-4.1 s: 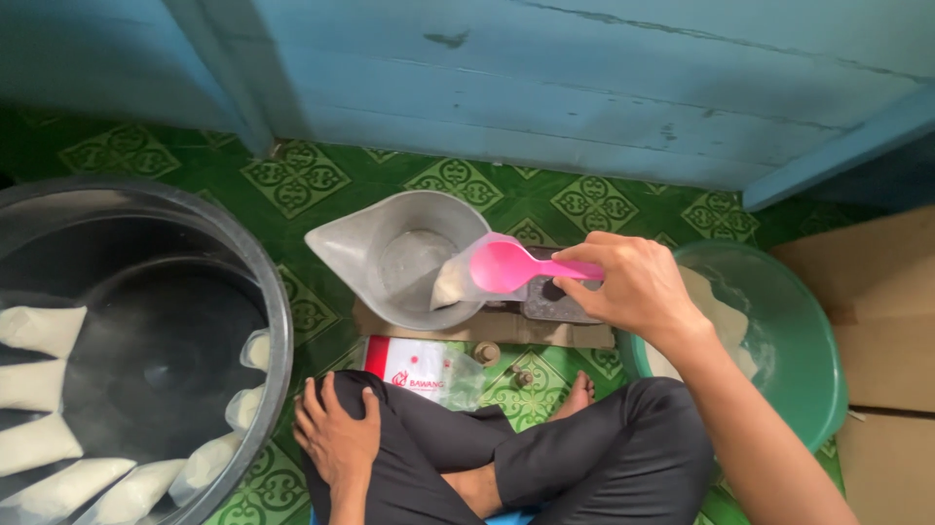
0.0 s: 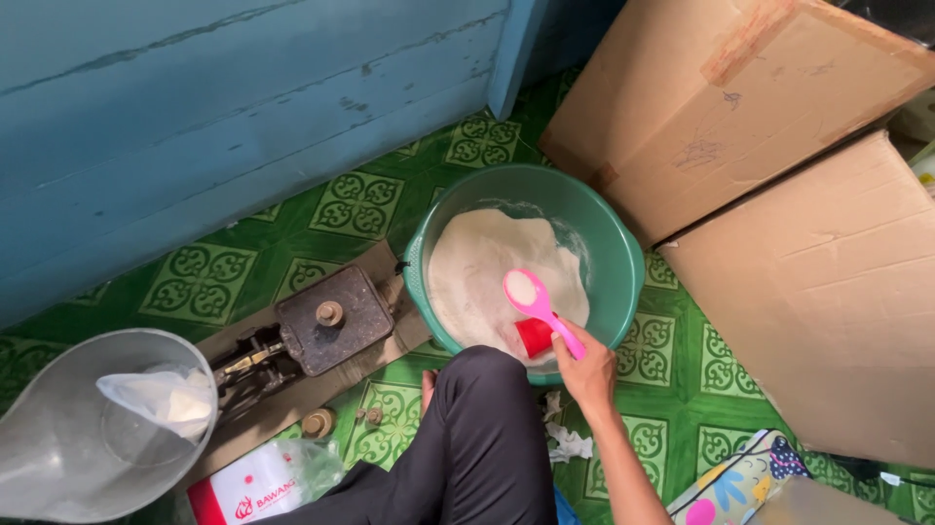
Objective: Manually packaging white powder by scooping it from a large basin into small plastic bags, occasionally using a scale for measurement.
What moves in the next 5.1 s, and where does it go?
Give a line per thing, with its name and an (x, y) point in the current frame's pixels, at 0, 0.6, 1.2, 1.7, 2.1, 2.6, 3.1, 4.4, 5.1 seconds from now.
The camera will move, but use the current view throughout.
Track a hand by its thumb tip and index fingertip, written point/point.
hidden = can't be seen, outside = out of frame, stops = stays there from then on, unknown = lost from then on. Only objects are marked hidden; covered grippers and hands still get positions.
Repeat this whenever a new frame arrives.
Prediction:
pink plastic spoon: (539, 308) (451, 316) (269, 379) (260, 384) (240, 400) (225, 415) (158, 420) (137, 426) (123, 435)
small clear plastic bag of white powder: (164, 400) (164, 400) (164, 400) (164, 400) (163, 408) (169, 401) (157, 412) (133, 435) (133, 435)
right hand: (553, 339)/(556, 323) (495, 338)/(482, 314) (310, 386)/(308, 365) (295, 389)/(297, 366) (280, 403)/(276, 380) (257, 415)/(260, 385) (190, 426)/(199, 394) (155, 415)/(178, 400) (137, 422)/(169, 410)

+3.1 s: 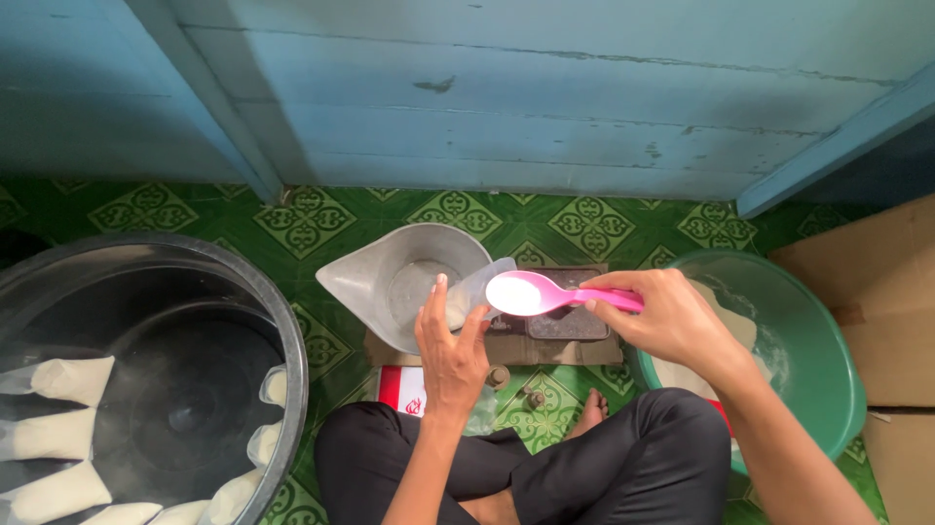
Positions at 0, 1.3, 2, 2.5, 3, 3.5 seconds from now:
pink plastic spoon: (554, 296) (522, 292) (511, 293) (504, 294) (497, 292) (494, 293)
left hand: (485, 319)/(483, 312) (390, 499)/(356, 483) stops
right hand: (590, 311)/(580, 295) (554, 292)/(547, 291) (543, 290)/(537, 295) (530, 292)/(528, 287) (514, 295)/(515, 280) (514, 297)/(510, 281)

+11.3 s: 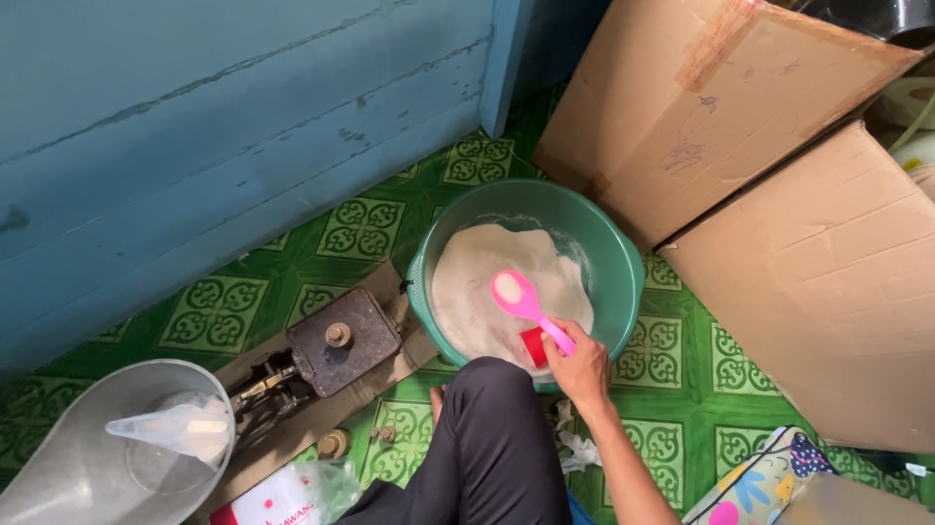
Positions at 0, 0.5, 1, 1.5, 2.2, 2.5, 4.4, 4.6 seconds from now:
pink plastic spoon: (529, 309) (479, 301) (304, 375) (229, 419) (184, 464) (163, 461) (140, 455) (134, 460)
right hand: (546, 339)/(549, 322) (515, 329)/(509, 306) (349, 381)/(343, 361) (263, 427)/(270, 403) (211, 473)/(221, 436) (185, 470)/(203, 434) (148, 452)/(174, 428) (139, 457)/(171, 431)

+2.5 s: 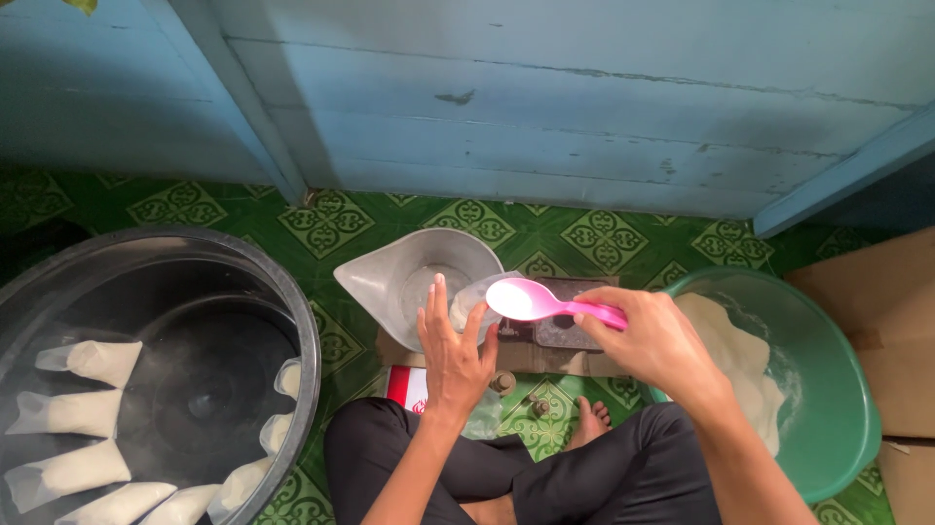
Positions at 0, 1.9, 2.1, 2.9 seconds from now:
pink plastic spoon: (548, 305) (509, 290) (505, 290) (485, 285)
right hand: (576, 320)/(573, 306) (529, 292)/(531, 288) (525, 291)/(529, 289) (507, 282)/(514, 280)

